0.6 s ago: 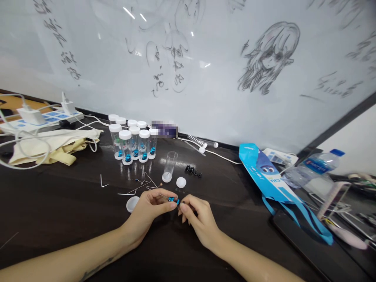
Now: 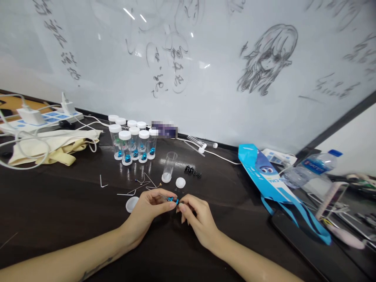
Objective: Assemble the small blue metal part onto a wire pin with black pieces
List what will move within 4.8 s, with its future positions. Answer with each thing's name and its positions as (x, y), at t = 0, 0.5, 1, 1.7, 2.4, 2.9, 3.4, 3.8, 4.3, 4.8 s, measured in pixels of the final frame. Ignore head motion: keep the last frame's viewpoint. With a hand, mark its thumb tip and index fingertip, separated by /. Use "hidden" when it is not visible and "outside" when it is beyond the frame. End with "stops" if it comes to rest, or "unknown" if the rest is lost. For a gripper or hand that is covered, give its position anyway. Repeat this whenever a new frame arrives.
right hand: (180, 204)/(180, 214) (179, 205)/(179, 212) (178, 206)/(181, 214) (177, 209)/(180, 206) (180, 207)/(181, 213) (179, 209)/(179, 207) (181, 205)/(183, 216) (178, 208)/(180, 206) (178, 208)/(180, 207) (179, 205)/(182, 214)

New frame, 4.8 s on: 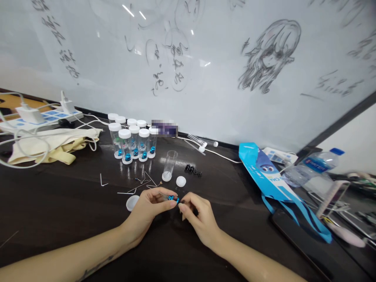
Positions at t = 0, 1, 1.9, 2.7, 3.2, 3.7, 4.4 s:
right hand: (180, 204)/(183, 213) (178, 206)/(180, 205) (180, 205)/(182, 210) (182, 202)/(183, 211) (181, 203)/(183, 211) (182, 203)/(185, 216) (181, 204)/(182, 211)

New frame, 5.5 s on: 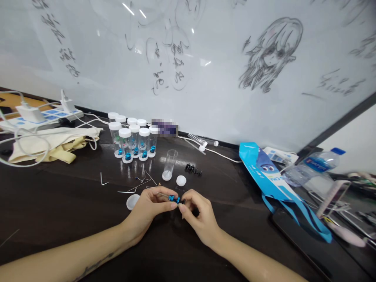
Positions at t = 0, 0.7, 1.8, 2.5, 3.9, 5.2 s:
right hand: (180, 204)/(182, 209) (181, 203)/(182, 207) (181, 205)/(182, 205) (182, 203)/(184, 213) (181, 205)/(182, 207) (183, 202)/(186, 216)

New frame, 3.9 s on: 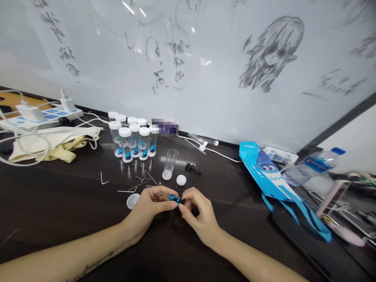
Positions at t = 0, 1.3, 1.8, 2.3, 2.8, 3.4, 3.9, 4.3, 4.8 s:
right hand: (181, 205)/(182, 206) (183, 201)/(186, 215) (182, 203)/(182, 207) (182, 202)/(185, 213) (181, 203)/(183, 211) (180, 206)/(182, 201) (181, 205)/(182, 204) (181, 203)/(184, 211) (182, 203)/(184, 211)

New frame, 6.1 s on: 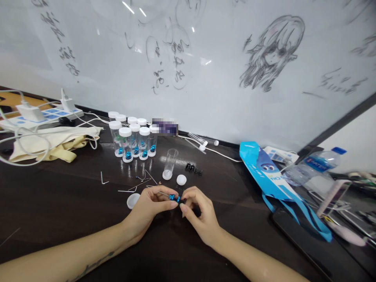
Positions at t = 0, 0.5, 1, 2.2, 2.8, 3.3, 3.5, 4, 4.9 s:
right hand: (182, 205)/(182, 203) (183, 201)/(185, 214) (181, 205)/(182, 206) (181, 205)/(183, 208) (182, 204)/(184, 211) (181, 206)/(182, 202) (182, 203)/(185, 212) (182, 206)/(181, 202) (182, 203)/(183, 209)

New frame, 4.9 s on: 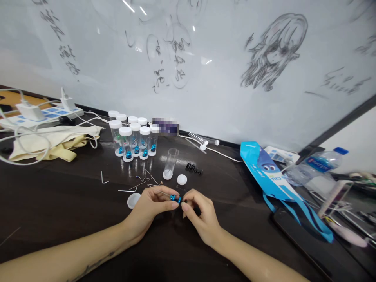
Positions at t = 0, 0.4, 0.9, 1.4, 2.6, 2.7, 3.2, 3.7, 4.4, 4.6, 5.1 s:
right hand: (183, 203)/(184, 209) (182, 205)/(182, 202) (184, 201)/(185, 214) (182, 207)/(182, 201) (185, 201)/(186, 216) (185, 201)/(186, 216) (185, 201)/(187, 216) (183, 203)/(184, 210) (182, 203)/(185, 213) (181, 205)/(182, 202) (183, 202)/(183, 212)

